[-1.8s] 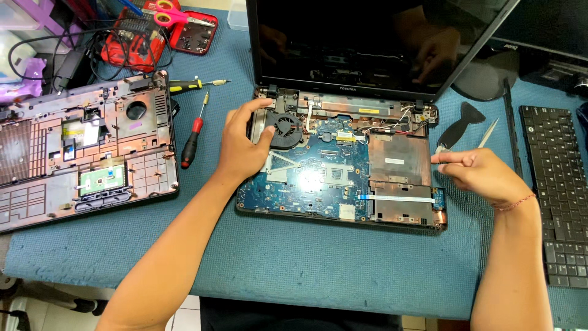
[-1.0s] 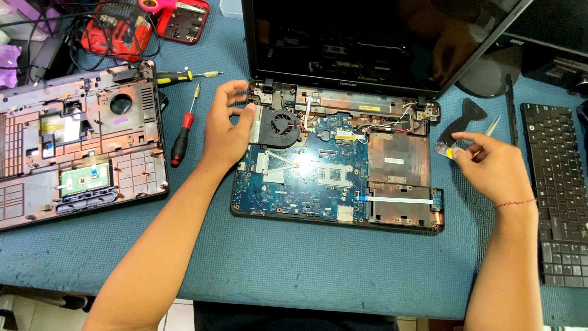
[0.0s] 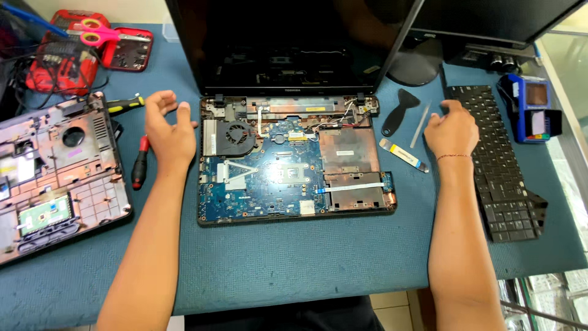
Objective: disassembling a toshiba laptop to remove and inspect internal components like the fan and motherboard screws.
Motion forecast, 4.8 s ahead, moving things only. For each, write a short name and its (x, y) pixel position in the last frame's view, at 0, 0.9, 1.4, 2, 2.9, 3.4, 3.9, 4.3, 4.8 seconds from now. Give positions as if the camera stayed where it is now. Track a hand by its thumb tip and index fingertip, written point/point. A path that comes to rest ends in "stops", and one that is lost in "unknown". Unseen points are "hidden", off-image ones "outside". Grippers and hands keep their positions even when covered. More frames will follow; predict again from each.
left hand: (181, 103)/(168, 94) (189, 103)/(179, 94) (182, 104)/(171, 93) (185, 110)/(182, 97) (195, 102)/(194, 85) (200, 110)/(202, 95) (222, 159)/(221, 122) (161, 150)/(144, 128) (157, 140)/(141, 121)
right hand: (434, 118)/(441, 110) (453, 113)/(456, 97) (440, 111)/(439, 103) (391, 133)/(397, 140) (386, 147)/(392, 148) (383, 147)/(382, 136) (384, 150)/(386, 148) (384, 147)/(388, 144) (387, 145)/(391, 142)

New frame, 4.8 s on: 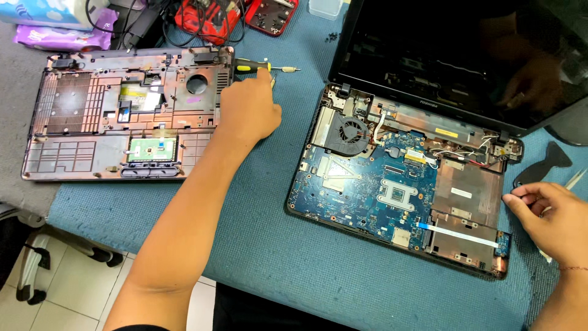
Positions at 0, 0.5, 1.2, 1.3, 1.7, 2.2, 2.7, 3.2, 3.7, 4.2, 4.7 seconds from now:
red and black screwdriver: hidden hidden (336, 145) (340, 148) (355, 140) (393, 121) (372, 117) (357, 121) (360, 114) (362, 115) (364, 111)
left hand: (272, 108)/(264, 85) (257, 97)/(259, 96) (338, 103)/(341, 112) (339, 107)/(346, 111) (336, 101)/(340, 105) (350, 132)/(345, 139) (346, 141)/(349, 105) (333, 146)/(334, 143) (333, 99)/(353, 68) (342, 129)/(368, 127) (352, 118)/(348, 126)
right hand: (510, 196)/(516, 194) (505, 198)/(512, 197) (440, 186)/(442, 174) (401, 190)/(400, 174) (348, 157)/(350, 140) (401, 120)/(444, 79) (363, 116)/(403, 73) (347, 123)/(378, 83) (338, 124)/(366, 106) (342, 134)/(355, 114) (348, 140)/(360, 138)

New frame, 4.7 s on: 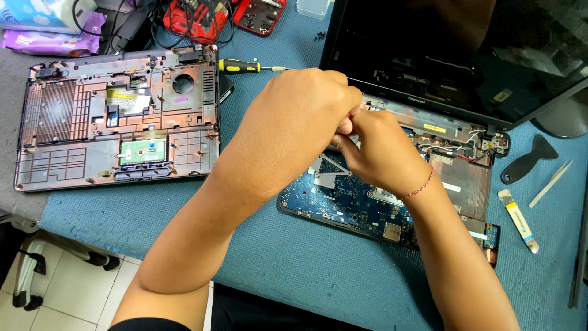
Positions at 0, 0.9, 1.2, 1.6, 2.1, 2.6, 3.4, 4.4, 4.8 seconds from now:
red and black screwdriver: (348, 110) (351, 103) (348, 105) (340, 109) (335, 122) (333, 112) (336, 111) stops
left hand: (336, 118)/(332, 126) (354, 109)/(341, 106) (353, 110)/(332, 105) (341, 127)/(367, 60) (351, 115)/(344, 112) (337, 119)/(347, 110) (344, 113)/(341, 107) (342, 110)/(339, 106) (338, 112)/(335, 110)
right hand: (335, 139)/(347, 137) (338, 126)/(341, 125) (333, 131)/(338, 126) (326, 127)/(337, 115) (308, 149)/(337, 125) (328, 131)/(338, 110) (325, 134)/(327, 114) (330, 128)/(333, 108) (326, 131)/(331, 113)

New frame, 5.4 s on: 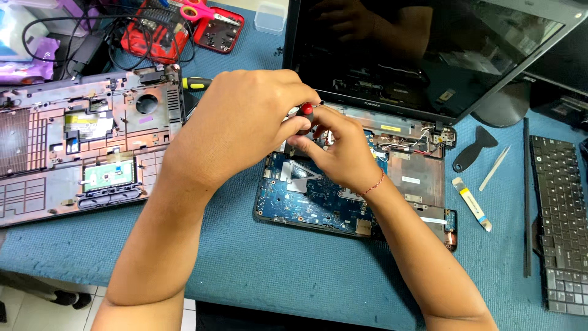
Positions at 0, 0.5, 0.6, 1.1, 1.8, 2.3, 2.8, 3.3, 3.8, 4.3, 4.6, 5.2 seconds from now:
red and black screwdriver: (303, 121) (300, 125) (295, 121) (298, 120) (301, 119) (298, 136) (387, 74) (387, 78) (383, 80) (378, 90) (374, 91) (363, 75)
tiny black screw: hidden hidden hidden hidden hidden hidden (308, 103) (305, 90) (304, 91) hidden hidden hidden
left hand: (305, 123)/(302, 112) (315, 123)/(293, 112) (313, 117)/(289, 108) (301, 112)/(306, 112) (308, 116)/(301, 112) (329, 112)/(291, 91) (300, 116)/(301, 105) (293, 99)/(287, 102) (296, 91)/(293, 96) (306, 101)/(301, 102) (306, 104)/(305, 104) (281, 64)/(272, 49)
right hand: (292, 138)/(298, 127) (285, 150)/(286, 123) (283, 154)/(293, 134) (292, 142)/(290, 122) (287, 146)/(289, 133) (297, 138)/(295, 128) (384, 81)/(404, 54) (387, 73)/(400, 73) (386, 72)/(401, 75) (375, 81)/(389, 86) (371, 83)/(386, 88) (348, 76)/(363, 60)

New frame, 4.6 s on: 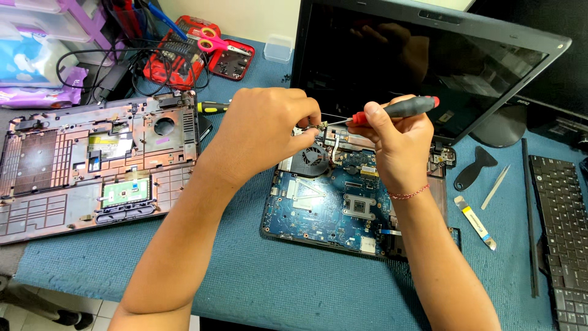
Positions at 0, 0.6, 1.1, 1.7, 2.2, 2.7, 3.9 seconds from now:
red and black screwdriver: (373, 115) (362, 100) (324, 95) (319, 98) (316, 104) stops
left hand: (311, 126)/(310, 126) (288, 91)/(281, 78) (298, 109)/(294, 88) stops
right hand: (370, 108)/(384, 112) (349, 102)/(362, 88) (316, 96)/(323, 85) (308, 103)/(317, 91) (305, 109)/(318, 99) stops

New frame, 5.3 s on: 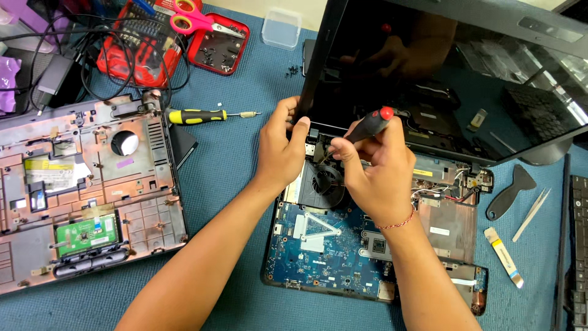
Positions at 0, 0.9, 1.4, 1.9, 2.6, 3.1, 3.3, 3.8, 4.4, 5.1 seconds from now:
red and black screwdriver: (354, 137) (355, 136) (351, 136) (330, 138) (342, 144) (343, 154) (342, 152) (345, 147) (349, 139) (341, 160)
left hand: (305, 118)/(306, 100) (304, 119)/(307, 100) (304, 119)/(306, 101) (315, 124)/(316, 103) (356, 150)/(343, 148) (369, 137)/(374, 108) (342, 147)/(366, 141) (366, 148)/(379, 110) (375, 151)/(357, 131) (354, 151)/(372, 137)
right hand: (340, 136)/(360, 129) (339, 138)/(357, 132) (333, 140)/(354, 131) (315, 153)/(343, 143) (327, 162)/(325, 156) (327, 155)/(336, 133) (325, 160)/(334, 140) (330, 155)/(339, 151) (327, 159)/(332, 137) (335, 154)/(335, 123)

